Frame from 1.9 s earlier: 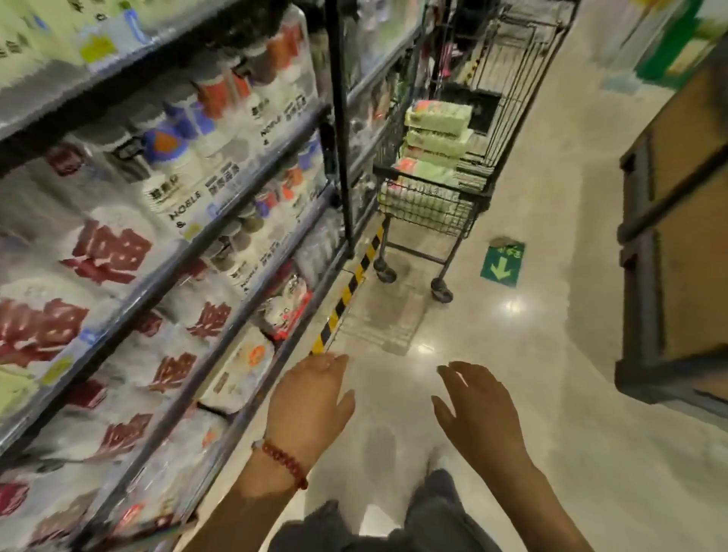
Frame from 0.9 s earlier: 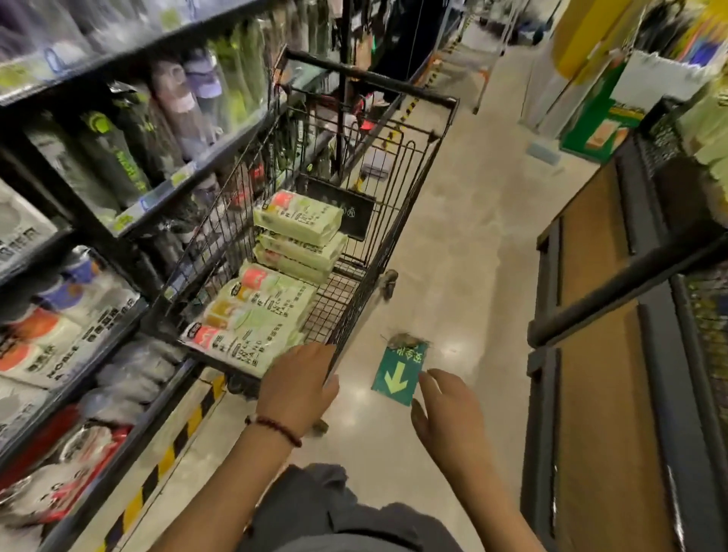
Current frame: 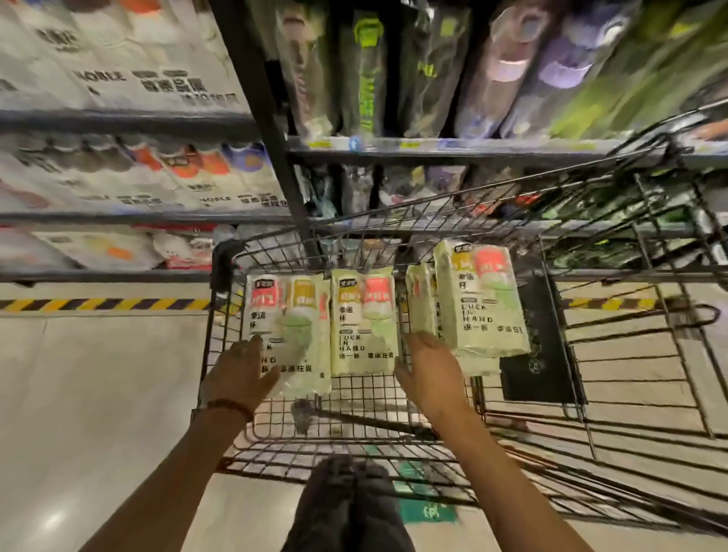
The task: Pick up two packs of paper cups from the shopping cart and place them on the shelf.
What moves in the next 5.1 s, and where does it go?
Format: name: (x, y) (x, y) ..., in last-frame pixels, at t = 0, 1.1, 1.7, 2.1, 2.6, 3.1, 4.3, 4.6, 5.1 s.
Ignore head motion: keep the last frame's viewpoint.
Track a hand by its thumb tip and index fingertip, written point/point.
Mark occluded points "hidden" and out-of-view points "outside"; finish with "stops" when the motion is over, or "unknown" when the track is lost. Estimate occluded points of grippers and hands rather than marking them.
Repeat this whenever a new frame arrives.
green pack of paper cups (pink and gold stacks): (288, 330) (303, 330) (284, 313) (204, 290) outside hidden outside outside outside
green pack of paper cups (gold and pink stacks): (364, 321) (367, 322) (392, 307) (395, 286) (145, 283) outside outside outside outside
left hand: (278, 368)/(258, 339) (317, 354)/(300, 355) (290, 339)/(276, 330) (209, 339)/(183, 311) outside unknown
right hand: (398, 357)/(402, 336) (367, 346)/(385, 339) (381, 333)/(425, 322) (382, 343)/(424, 302) (172, 397)/(209, 302) outside outside outside outside

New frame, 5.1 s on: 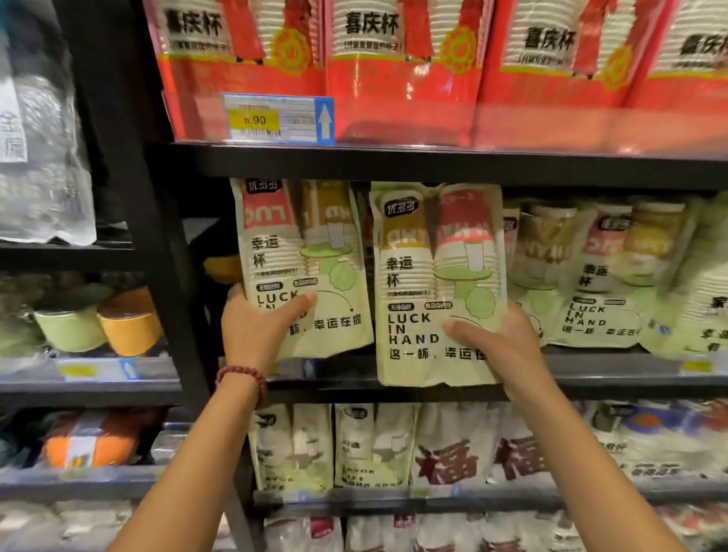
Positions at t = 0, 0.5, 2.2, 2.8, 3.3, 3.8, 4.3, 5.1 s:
green pack of paper cups (pink and gold stacks): (304, 267) (304, 253) hidden (301, 253) (306, 247) (346, 276) hidden hidden
green pack of paper cups (gold and pink stacks): (439, 282) (409, 261) (410, 263) (401, 270) (408, 266) (418, 260) hidden hidden
left hand: (315, 296)/(281, 285) (305, 278)/(282, 270) unknown
right hand: (443, 327)/(454, 299) (407, 296)/(441, 283) (413, 303)/(442, 296) (486, 360)/(508, 327) (407, 293)/(445, 280) (571, 413)/(598, 396) unknown

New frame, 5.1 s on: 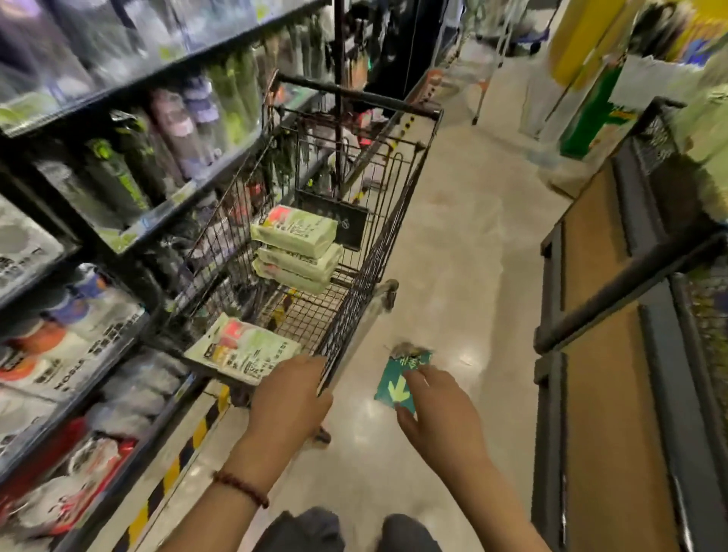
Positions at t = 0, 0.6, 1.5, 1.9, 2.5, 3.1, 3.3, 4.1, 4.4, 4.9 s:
green pack of paper cups (gold and pink stacks): (298, 259) (298, 259) (298, 259) (298, 259) (293, 265) (302, 266) (291, 264) (198, 224) (128, 309) hidden
green pack of paper cups (gold and pink stacks): (295, 230) (295, 230) (295, 230) (298, 232) (302, 230) (313, 217) (307, 205) (237, 135) (166, 167) outside
left hand: (330, 384)/(326, 366) (336, 281)/(312, 272) (305, 251)/(282, 261) (299, 266)/(281, 276) (306, 258)/(290, 262) (315, 260)/(299, 273) (297, 260)/(284, 264) (254, 216)/(199, 237) (232, 290)/(136, 354) unknown
right hand: (399, 432)/(407, 398) (384, 230)/(380, 223) (310, 219)/(306, 210) (308, 238)/(308, 217) (309, 232)/(308, 216) (320, 219)/(318, 202) (314, 207)/(314, 195) (276, 134)/(256, 101) (232, 162)/(186, 118) outside

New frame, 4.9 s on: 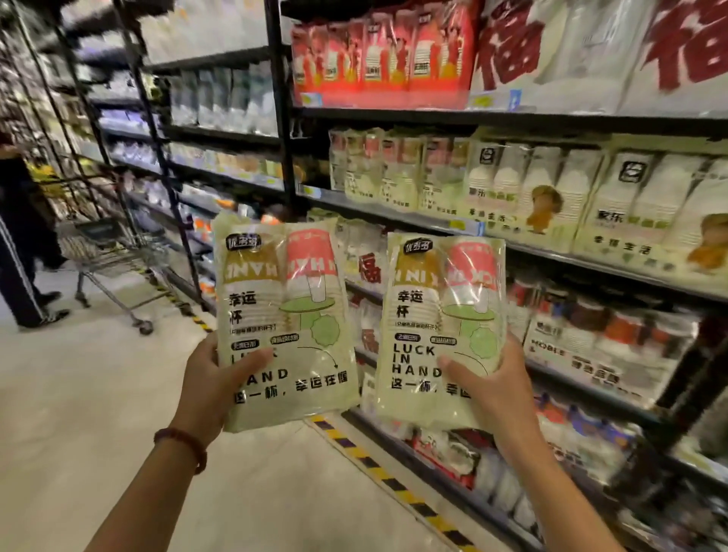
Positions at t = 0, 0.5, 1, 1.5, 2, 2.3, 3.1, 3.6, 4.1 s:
green pack of paper cups (gold and pink stacks): (287, 322) (276, 236) (302, 173) (314, 155) (323, 153) (328, 153) (338, 161) stops
green pack of paper cups (gold and pink stacks): (441, 330) (380, 247) (371, 183) (366, 166) (365, 162) (361, 159) (370, 161) stops
left hand: (271, 358)/(263, 334) (266, 251)/(265, 246) (299, 184)/(296, 182) (311, 167)/(307, 161) (323, 163)/(318, 152) (325, 163)/(320, 155) (331, 176)/(332, 174) (331, 177)/(330, 168) (331, 172)/(326, 163)
right hand: (440, 356)/(484, 322) (369, 260)/(399, 247) (364, 190)/(385, 179) (354, 175)/(379, 164) (353, 172)/(377, 161) (347, 166)/(372, 157) (356, 173)/(380, 159) (358, 174)/(382, 159) (364, 173)/(382, 156)

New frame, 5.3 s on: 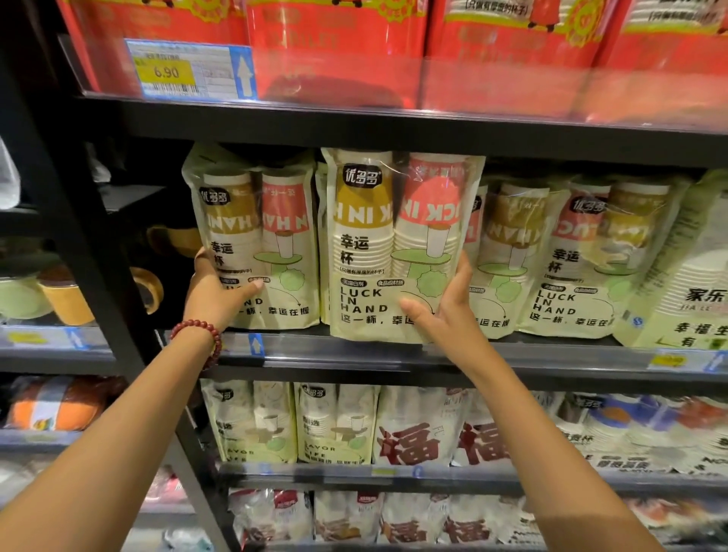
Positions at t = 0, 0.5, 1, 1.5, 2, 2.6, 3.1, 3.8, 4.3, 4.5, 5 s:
green pack of paper cups (gold and pink stacks): (257, 241) (258, 238) (256, 238) (252, 234) (252, 234) (252, 234) (252, 234) (226, 238) (248, 237) (241, 226) (224, 232)
green pack of paper cups (gold and pink stacks): (398, 245) (392, 244) (397, 243) (399, 244) (406, 240) (389, 252) (349, 249) (381, 253) (380, 251) (334, 256) (310, 253)
left hand: (261, 279)/(216, 250) (275, 287)/(223, 257) (272, 288)/(213, 249) (373, 310)/(343, 239) (361, 304)/(338, 233) (365, 330)/(346, 259) (338, 285)/(313, 230) (250, 270)/(165, 217) (281, 264)/(200, 250) (294, 265)/(218, 242) (244, 268)/(213, 237)
right hand: (395, 300)/(452, 242) (393, 311)/(442, 246) (392, 313)/(444, 249) (405, 326)/(443, 244) (402, 324)/(447, 258) (416, 319)/(431, 278) (380, 306)/(396, 258) (383, 308)/(409, 264) (383, 308)/(406, 255) (351, 315)/(376, 256) (333, 304)/(363, 250)

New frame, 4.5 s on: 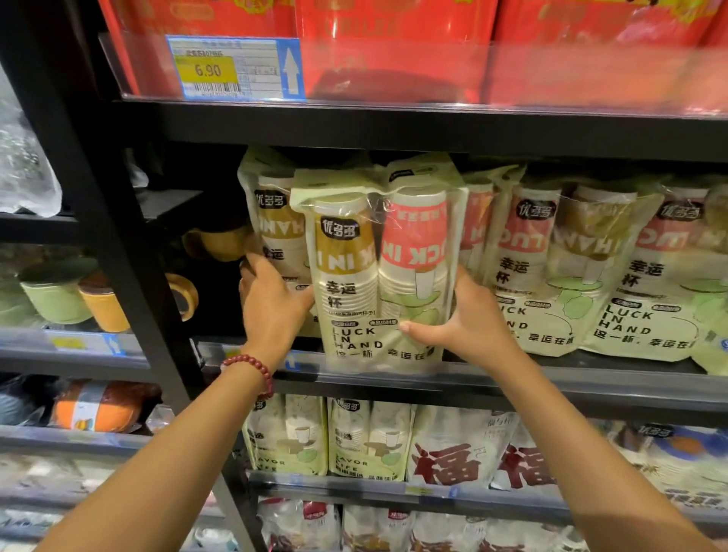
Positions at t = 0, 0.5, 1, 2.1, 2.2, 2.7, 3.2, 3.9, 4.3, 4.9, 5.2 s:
green pack of paper cups (gold and pink stacks): (279, 233) (260, 239) (258, 239) (224, 159) (224, 159) (224, 159) (224, 159) (224, 159) (224, 159) hidden hidden
green pack of paper cups (gold and pink stacks): (379, 267) (354, 264) (346, 265) (311, 268) (305, 265) (284, 265) (280, 264) (286, 267) (272, 269) hidden hidden
left hand: (331, 273)/(254, 248) (279, 275)/(248, 242) (291, 273)/(263, 259) (286, 293)/(260, 248) (282, 293)/(261, 251) (264, 283)/(234, 241) (278, 291)/(239, 250) (253, 278)/(239, 255) (316, 335)/(270, 274) outside unknown
right hand: (394, 330)/(420, 265) (375, 318)/(406, 259) (368, 323)/(407, 265) (318, 323)/(363, 286) (319, 322)/(364, 290) (294, 319)/(338, 280) (298, 317)/(343, 276) (321, 332)/(345, 318) (383, 384)/(392, 342) unknown

